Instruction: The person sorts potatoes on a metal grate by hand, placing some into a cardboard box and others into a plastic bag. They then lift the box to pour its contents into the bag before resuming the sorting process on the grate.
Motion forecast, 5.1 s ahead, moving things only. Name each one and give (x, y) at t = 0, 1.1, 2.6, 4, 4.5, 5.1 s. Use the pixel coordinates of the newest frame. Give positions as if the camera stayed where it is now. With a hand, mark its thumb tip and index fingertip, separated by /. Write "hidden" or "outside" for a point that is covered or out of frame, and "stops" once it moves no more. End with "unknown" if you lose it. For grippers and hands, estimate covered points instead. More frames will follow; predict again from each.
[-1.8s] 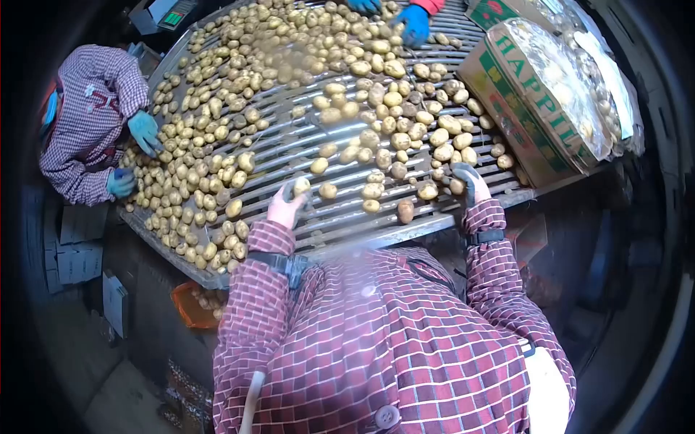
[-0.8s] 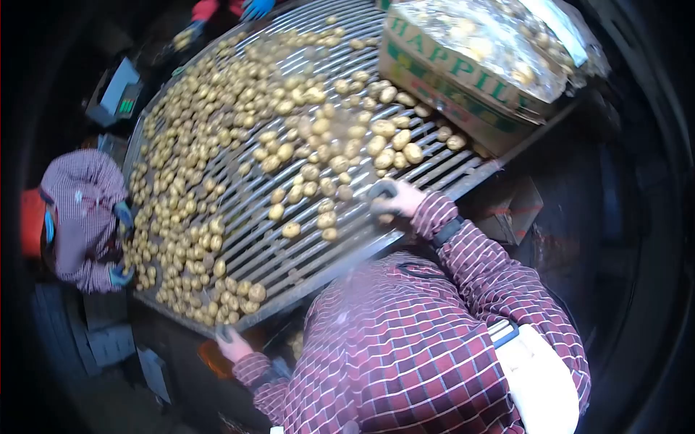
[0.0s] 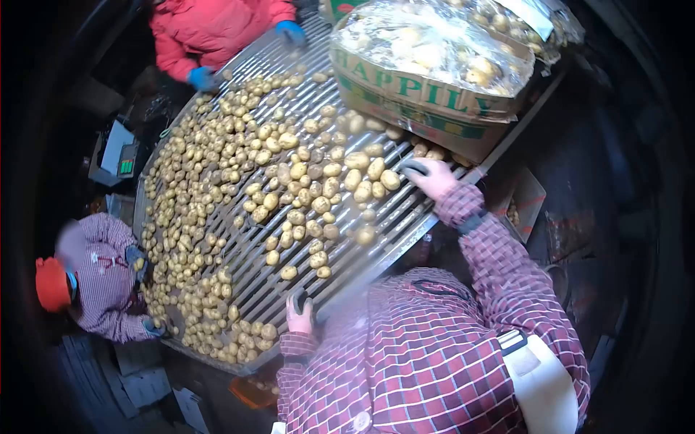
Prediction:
handful of yellow potatoes: hidden (270, 300) (316, 293) (244, 386) hidden hidden
left hand: (311, 301)/(304, 291) (255, 300)/(261, 283) (315, 289)/(313, 260) (239, 397)/(234, 388) (216, 382)/(215, 381) (240, 289)/(238, 278)
right hand: (406, 173)/(402, 162) (339, 198)/(341, 179) (351, 192)/(353, 169) (223, 375)/(209, 362) (283, 297)/(279, 290) (258, 285)/(258, 281)

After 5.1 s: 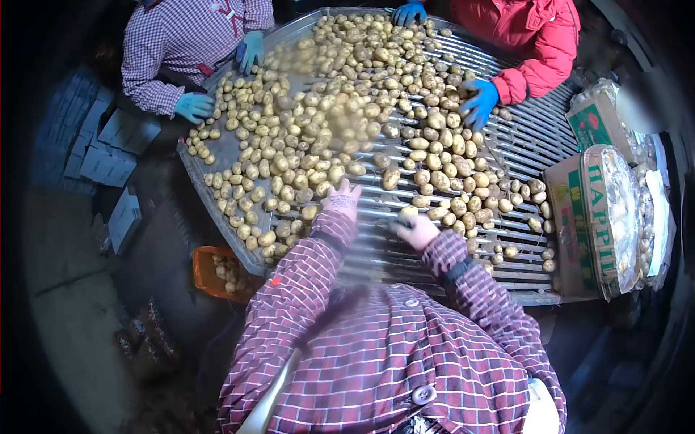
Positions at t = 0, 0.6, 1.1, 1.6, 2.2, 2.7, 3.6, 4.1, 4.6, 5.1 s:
handful of yellow potatoes: hidden (322, 250) (226, 286) hidden hidden hidden hidden hidden hidden hidden
handful of yellow potatoes: hidden hidden hidden hidden (355, 262) (345, 259) (340, 266) (248, 314) (225, 345) hidden
large round yellow potato: hidden hidden hidden hidden hidden hidden (379, 218) (246, 293) (215, 330) hidden
left hand: (351, 203)/(358, 192) (328, 262)/(327, 243) (216, 288)/(221, 277) (318, 230)/(334, 226) (351, 244)/(371, 242) (333, 247)/(349, 244) (311, 247)/(341, 234) (227, 311)/(232, 298) (210, 355)/(213, 332) (281, 305)/(284, 307)
right hand: (391, 227)/(389, 220) (331, 229)/(339, 215) (387, 194)/(382, 172) (361, 231)/(359, 212) (436, 190)/(444, 175) (468, 152)/(479, 143) (377, 236)/(370, 201) (264, 312)/(237, 266) (339, 263)/(333, 245) (408, 261)/(409, 243)

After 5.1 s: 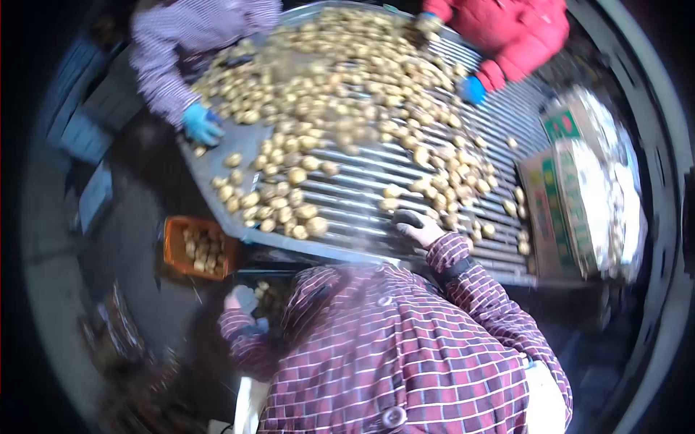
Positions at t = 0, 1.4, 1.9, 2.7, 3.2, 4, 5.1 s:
handful of yellow potatoes: hidden hidden hidden (393, 243) (336, 244) (272, 363) hidden
left hand: (252, 288)/(255, 291) (377, 203)/(380, 201) (400, 195)/(405, 196) (394, 215)/(411, 221) (333, 223)/(344, 227) (252, 361)/(254, 355) (289, 235)/(262, 217)
right hand: (400, 228)/(399, 211) (433, 185)/(431, 165) (420, 184)/(417, 170) (441, 158)/(455, 147) (423, 154)/(431, 139) (356, 159)/(353, 152) (473, 264)/(490, 235)

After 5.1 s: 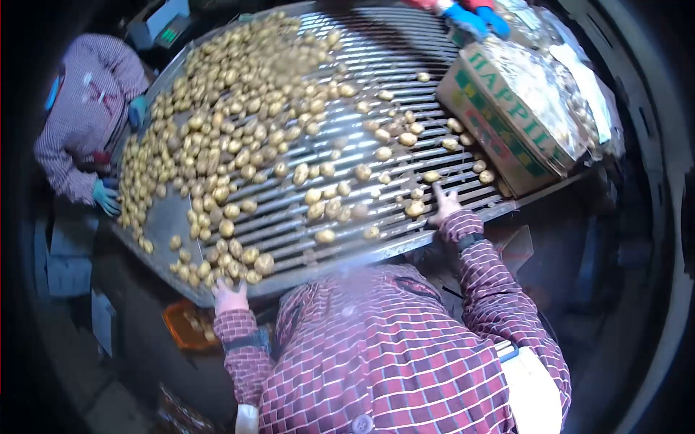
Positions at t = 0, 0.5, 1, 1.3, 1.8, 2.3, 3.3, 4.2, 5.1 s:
large oblong potato: (486, 177) (486, 177) (477, 180) (444, 189) (458, 206) (458, 206) (306, 245) hidden hidden
left hand: (244, 283)/(217, 278) (238, 293)/(217, 283) (370, 190)/(357, 168) (437, 188)/(429, 160) (454, 196)/(458, 180) (337, 219)/(346, 207) (216, 351)/(223, 337) (196, 317)/(194, 315) (213, 275)/(198, 281)
right hand: (432, 223)/(438, 184) (424, 180)/(427, 167) (499, 187)/(501, 157) (483, 190)/(477, 160) (455, 163)/(439, 134) (456, 172)/(462, 160) (299, 223)/(294, 228) (328, 222)/(322, 220) (295, 170)/(290, 144)

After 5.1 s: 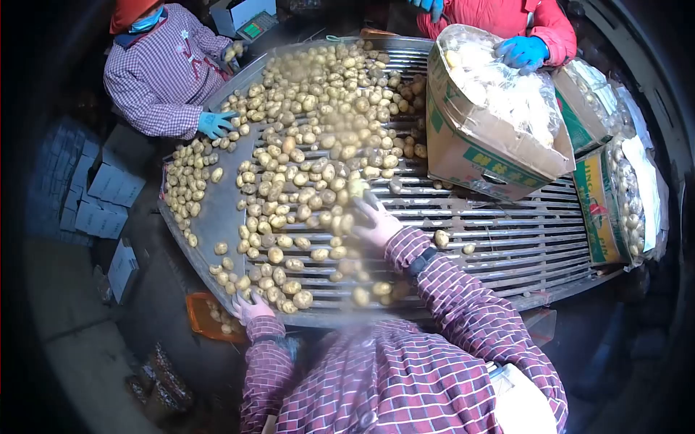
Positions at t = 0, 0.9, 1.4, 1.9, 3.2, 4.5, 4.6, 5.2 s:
left hand: (253, 293)/(237, 293) (252, 293)/(240, 291) (252, 295)/(240, 293) (251, 294)/(240, 293) (268, 242)/(242, 213) (255, 194)/(250, 173) (245, 207)/(240, 186) (265, 248)/(251, 219)
right hand: (357, 228)/(358, 199) (302, 198)/(300, 171) (352, 186)/(361, 163) (295, 275)/(283, 242) (267, 227)/(282, 188) (397, 146)/(399, 121) (394, 154)/(387, 128) (342, 170)/(328, 159)

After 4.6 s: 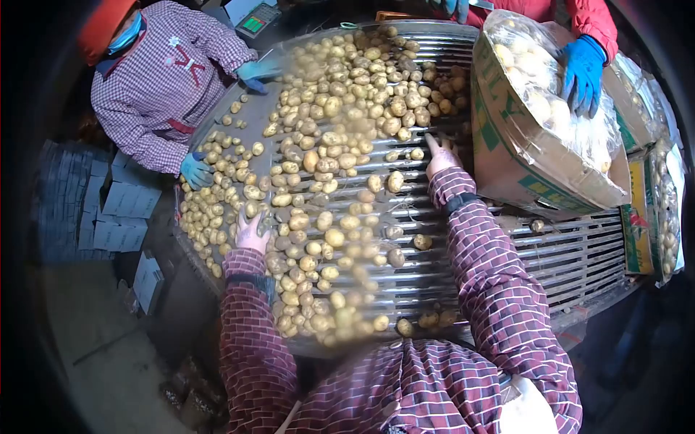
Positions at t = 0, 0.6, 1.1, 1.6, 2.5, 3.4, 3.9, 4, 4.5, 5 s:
handful of large potatoes: (427, 321) (427, 321) (427, 321) (427, 321) (444, 331) (567, 361) hidden hidden hidden hidden
left hand: (271, 235)/(262, 211) (299, 281)/(279, 251) (276, 309)/(255, 297) (263, 306)/(255, 298) (357, 320)/(348, 301) (493, 356)/(502, 337) (429, 341)/(427, 328) (402, 342)/(395, 328) (366, 343)/(350, 326) (359, 343)/(348, 328)
right hand: (439, 167)/(429, 135) (382, 195)/(364, 181) (401, 223)/(390, 206) (480, 305)/(478, 288) (460, 352)/(453, 336) (584, 363)/(581, 352) (592, 317)/(593, 310) (583, 308)/(584, 298) (393, 267)/(382, 242) (418, 315)/(423, 304)

